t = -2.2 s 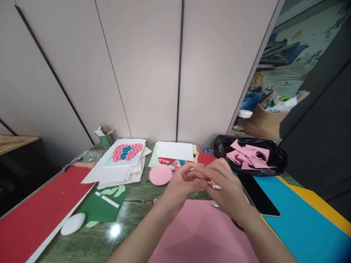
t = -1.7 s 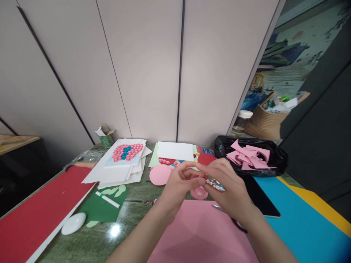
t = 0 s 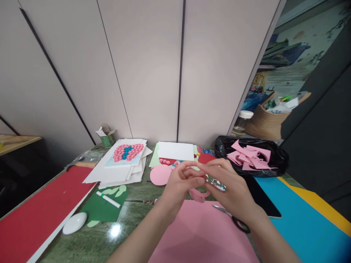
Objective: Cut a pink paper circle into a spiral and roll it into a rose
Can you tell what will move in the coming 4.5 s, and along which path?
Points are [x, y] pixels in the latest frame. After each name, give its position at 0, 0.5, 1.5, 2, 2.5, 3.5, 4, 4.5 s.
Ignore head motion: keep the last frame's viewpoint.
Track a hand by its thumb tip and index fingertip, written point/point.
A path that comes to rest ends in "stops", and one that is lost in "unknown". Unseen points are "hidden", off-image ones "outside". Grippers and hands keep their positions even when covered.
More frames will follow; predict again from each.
pink paper spiral: [200, 188] [200, 181] [197, 181] [195, 176] [192, 175] [200, 180] [198, 186] [203, 180]
left hand: [207, 180]/[202, 168] [210, 181]/[204, 167] [208, 183]/[204, 171] [206, 177]/[199, 167] [204, 177]/[196, 165] [211, 183]/[203, 170] [209, 181]/[202, 165] [217, 187]/[209, 174]
right hand: [206, 178]/[195, 167] [207, 174]/[202, 158] [204, 179]/[198, 165] [206, 175]/[205, 164] [206, 177]/[209, 164] [207, 179]/[202, 169] [206, 179]/[197, 168] [206, 177]/[197, 167]

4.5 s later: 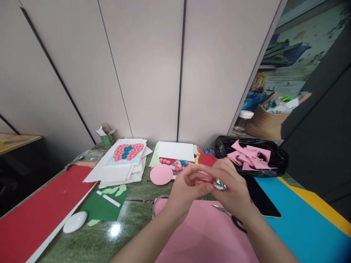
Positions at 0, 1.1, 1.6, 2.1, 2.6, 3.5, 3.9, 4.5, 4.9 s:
pink paper spiral: [203, 180] [208, 181] [206, 183] [201, 186] [210, 185] [201, 177] [201, 178] [198, 173] [204, 189]
left hand: [217, 187]/[209, 173] [210, 178]/[209, 169] [211, 179]/[206, 171] [208, 182]/[204, 169] [212, 181]/[206, 169] [209, 184]/[205, 171] [211, 179]/[205, 169] [207, 180]/[201, 163] [208, 189]/[206, 169]
right hand: [206, 176]/[197, 167] [205, 176]/[199, 165] [205, 179]/[197, 166] [205, 181]/[192, 171] [207, 176]/[197, 165] [204, 181]/[194, 167] [207, 176]/[196, 166] [208, 177]/[199, 165] [206, 183]/[194, 170]

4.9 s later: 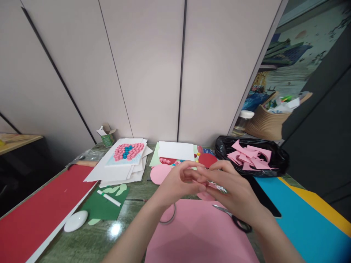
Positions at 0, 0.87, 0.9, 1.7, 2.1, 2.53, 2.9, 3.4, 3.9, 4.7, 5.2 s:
pink paper spiral: [205, 189] [205, 184] [204, 184] [202, 175] [201, 182] [204, 177] [204, 179] [204, 184] [205, 186] [205, 180] [212, 182]
left hand: [208, 189]/[206, 169] [211, 190]/[208, 172] [211, 192]/[208, 174] [208, 179]/[201, 167] [208, 187]/[202, 170] [207, 179]/[203, 166] [209, 179]/[203, 169] [210, 187]/[202, 169] [209, 185]/[203, 167] [210, 183]/[205, 170] [211, 182]/[206, 169]
right hand: [206, 183]/[194, 170] [206, 186]/[194, 172] [205, 186]/[193, 172] [208, 177]/[201, 165] [207, 184]/[196, 174] [206, 178]/[196, 165] [207, 177]/[198, 168] [211, 182]/[203, 175] [207, 181]/[196, 171] [207, 184]/[196, 173] [206, 177]/[199, 165]

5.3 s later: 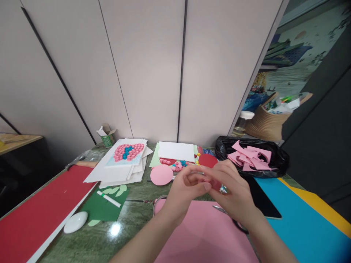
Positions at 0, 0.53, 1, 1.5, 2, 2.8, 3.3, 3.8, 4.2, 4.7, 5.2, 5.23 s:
pink paper spiral: [213, 184] [204, 183] [208, 180] [207, 182] [201, 183] [206, 182] [204, 188] [212, 184] [209, 182] [205, 191] [205, 177] [205, 177]
left hand: [212, 185]/[207, 173] [210, 189]/[207, 178] [210, 181]/[206, 171] [211, 182]/[207, 174] [211, 188]/[206, 176] [210, 182]/[203, 172] [210, 194]/[206, 174] [211, 182]/[206, 169] [209, 182]/[202, 168] [208, 189]/[205, 173] [207, 179]/[201, 167] [207, 179]/[201, 168]
right hand: [206, 179]/[198, 169] [205, 187]/[195, 175] [210, 177]/[202, 164] [207, 180]/[197, 167] [205, 184]/[194, 171] [208, 179]/[201, 168] [206, 189]/[197, 171] [209, 179]/[209, 164] [207, 182]/[204, 165] [208, 185]/[197, 166] [207, 178]/[199, 164] [208, 178]/[200, 164]

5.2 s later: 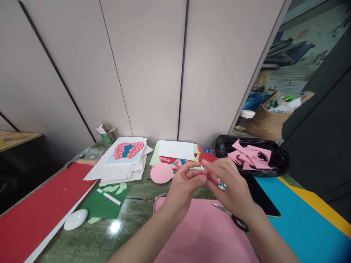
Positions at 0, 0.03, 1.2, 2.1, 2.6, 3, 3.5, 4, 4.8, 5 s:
pink paper spiral: [206, 175] [206, 175] [209, 178] [203, 183] [208, 178] [204, 181] [202, 183] [208, 178] [200, 185] [207, 180]
left hand: [208, 177]/[202, 165] [208, 177]/[202, 166] [209, 178]/[205, 165] [211, 189]/[206, 174] [210, 180]/[206, 167] [210, 184]/[206, 172] [208, 192]/[207, 180] [207, 178]/[204, 166] [206, 194]/[206, 174] [209, 183]/[205, 167]
right hand: [208, 176]/[201, 161] [209, 176]/[201, 162] [208, 176]/[202, 163] [204, 186]/[196, 165] [207, 177]/[200, 163] [207, 185]/[198, 168] [205, 190]/[192, 171] [208, 180]/[199, 164] [203, 188]/[189, 171] [208, 181]/[198, 164]

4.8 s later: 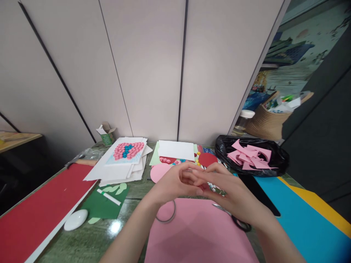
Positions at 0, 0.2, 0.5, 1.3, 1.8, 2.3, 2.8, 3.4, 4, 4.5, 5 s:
pink paper spiral: [200, 185] [206, 180] [204, 175] [200, 186] [208, 177] [204, 183] [209, 182] [207, 179] [201, 189] [209, 181] [203, 187]
left hand: [206, 194]/[205, 174] [208, 183]/[204, 167] [208, 177]/[201, 164] [205, 193]/[205, 173] [208, 176]/[203, 162] [208, 188]/[206, 171] [210, 183]/[206, 164] [208, 179]/[201, 161] [206, 198]/[208, 175] [209, 182]/[204, 164] [206, 194]/[206, 171]
right hand: [202, 188]/[188, 171] [207, 181]/[197, 164] [207, 177]/[199, 162] [201, 190]/[187, 173] [206, 175]/[200, 160] [206, 186]/[196, 165] [208, 182]/[201, 162] [208, 182]/[203, 163] [203, 194]/[191, 179] [207, 182]/[199, 165] [205, 188]/[194, 171]

